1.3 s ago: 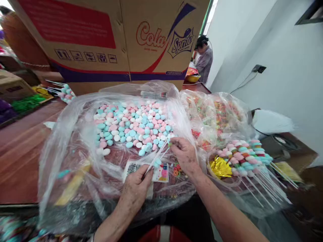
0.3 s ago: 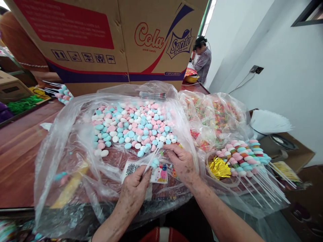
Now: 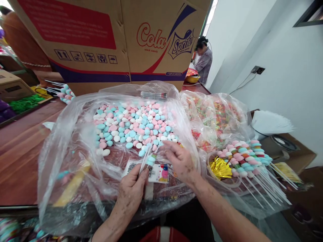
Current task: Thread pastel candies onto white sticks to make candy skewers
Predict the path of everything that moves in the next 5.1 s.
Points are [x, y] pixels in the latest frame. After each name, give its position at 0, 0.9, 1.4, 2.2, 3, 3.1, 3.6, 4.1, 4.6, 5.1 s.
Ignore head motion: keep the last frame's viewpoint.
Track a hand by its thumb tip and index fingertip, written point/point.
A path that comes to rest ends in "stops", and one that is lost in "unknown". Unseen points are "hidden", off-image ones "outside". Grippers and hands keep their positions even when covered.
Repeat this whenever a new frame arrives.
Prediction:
bunch of white sticks: [144, 161] [139, 159] [139, 158] [139, 160] [139, 164] [142, 162] [146, 162] stops
left hand: [148, 170]/[147, 178] [144, 169]/[144, 179] [144, 169]/[143, 181] [144, 169]/[146, 176] [142, 172]/[145, 180] [144, 172]/[147, 179] [148, 170]/[151, 174] [149, 170]/[152, 173] [147, 171]/[151, 176] [148, 171]/[150, 176]
right hand: [167, 151]/[160, 142] [172, 148]/[167, 147] [162, 151]/[160, 151] [166, 143]/[161, 142] [164, 150]/[158, 153] [164, 150]/[157, 151] [164, 140]/[167, 137] [161, 145]/[162, 141] [159, 150]/[156, 146] [164, 140]/[163, 137]

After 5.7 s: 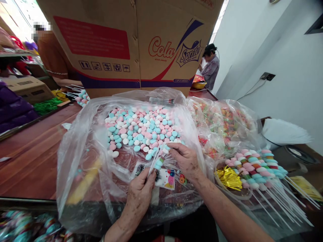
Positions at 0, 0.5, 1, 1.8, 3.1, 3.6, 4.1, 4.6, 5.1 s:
orange candy ring: hidden hidden hidden [174, 152] [175, 148] [172, 149] [169, 153] [166, 151] [165, 150]
left hand: [156, 174]/[157, 178] [155, 173]/[154, 183] [153, 172]/[152, 183] [154, 172]/[153, 183] [158, 175]/[161, 177] [158, 174]/[160, 175] [157, 174]/[159, 180] [156, 172]/[154, 183] [155, 173]/[155, 182]
right hand: [170, 151]/[167, 146] [165, 160]/[159, 155] [183, 148]/[178, 149] [178, 153]/[176, 154] [177, 148]/[174, 148] [178, 152]/[172, 151] [174, 157]/[168, 150] [182, 145]/[177, 142] [183, 146]/[180, 143]

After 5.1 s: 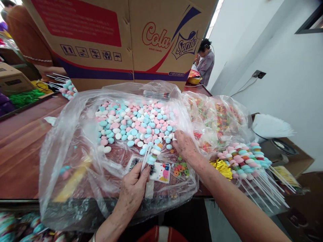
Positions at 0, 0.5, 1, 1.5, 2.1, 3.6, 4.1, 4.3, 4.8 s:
pastel candy skewer: [154, 154] [154, 155] [157, 157] [157, 156] [158, 154] [157, 153] [212, 136] [259, 132] [235, 150]
left hand: [149, 168]/[148, 177] [149, 168]/[148, 178] [151, 169]/[153, 173] [151, 169]/[153, 172] [151, 169]/[153, 173] [160, 169]/[151, 174] unknown
right hand: [177, 140]/[174, 138] [170, 148]/[166, 146] [171, 138]/[174, 137] [169, 140]/[171, 138] [165, 146]/[163, 144] [165, 149]/[160, 139] [211, 131]/[209, 119] [254, 129]/[248, 117] [232, 131]/[229, 125]

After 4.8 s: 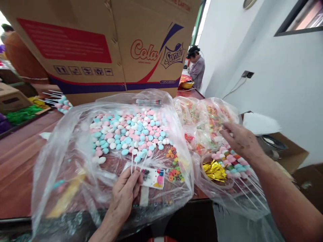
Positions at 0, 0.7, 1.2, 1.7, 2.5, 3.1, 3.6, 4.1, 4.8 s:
bunch of white sticks: [136, 163] [132, 164] [136, 167] [138, 167] [145, 166] [145, 166] [143, 166] [140, 167] [144, 167]
pastel candy skewer: hidden hidden hidden hidden hidden hidden [152, 152] [145, 166] [149, 166]
left hand: [140, 170]/[141, 180] [137, 171]/[138, 178] [140, 172]/[141, 174] [140, 173]/[142, 182] [145, 175]/[148, 177] [145, 174]/[148, 175] [144, 175]/[147, 175] [143, 174]/[143, 182] [146, 175]/[147, 179]
right hand: [221, 132]/[219, 127] [160, 151]/[157, 154] [160, 155]/[159, 155] [160, 149]/[156, 148] [159, 145]/[159, 142] [157, 148]/[155, 143] [157, 150]/[152, 146] [150, 165]/[145, 156] [169, 155]/[166, 157]

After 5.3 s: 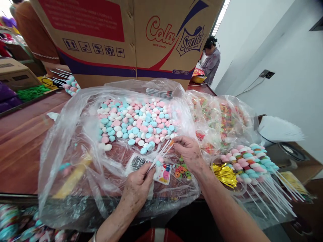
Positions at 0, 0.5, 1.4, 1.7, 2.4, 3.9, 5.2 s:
bunch of white sticks: [154, 161] [155, 161] [150, 159] [149, 159] [152, 160] [146, 159] [148, 159]
pastel candy skewer: [159, 161] [159, 161] [155, 158] [155, 158] [157, 159] [154, 156] [156, 156]
orange candy ring: [172, 142] [170, 146] [158, 153] [157, 153] [160, 154] [154, 155] [157, 155]
left hand: [154, 170]/[157, 171] [155, 169]/[156, 173] [151, 167]/[149, 177] [151, 168]/[149, 178] [153, 168]/[154, 171] [150, 167]/[148, 177] [151, 167]/[150, 176]
right hand: [173, 144]/[171, 142] [173, 150]/[167, 146] [175, 136]/[173, 134] [174, 140]/[172, 142] [171, 139]/[169, 137] [179, 148]/[176, 150] [168, 153]/[164, 152]

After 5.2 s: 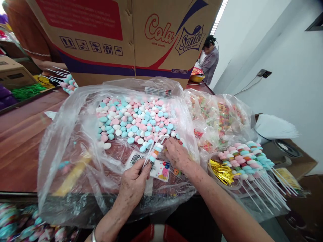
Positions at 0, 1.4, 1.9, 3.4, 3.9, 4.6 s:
bunch of white sticks: [147, 157] [152, 159] [154, 159] hidden [142, 156] [143, 156]
yellow candy ring: hidden [170, 141] [170, 143] hidden [155, 140] [155, 140]
left hand: [150, 165]/[150, 173] [152, 166]/[154, 168] [153, 168]/[153, 173] unknown
right hand: [167, 150]/[163, 150] [172, 145]/[170, 140] [173, 142]/[171, 141] [174, 143]/[170, 144] [167, 151]/[166, 151] [168, 144]/[166, 147]

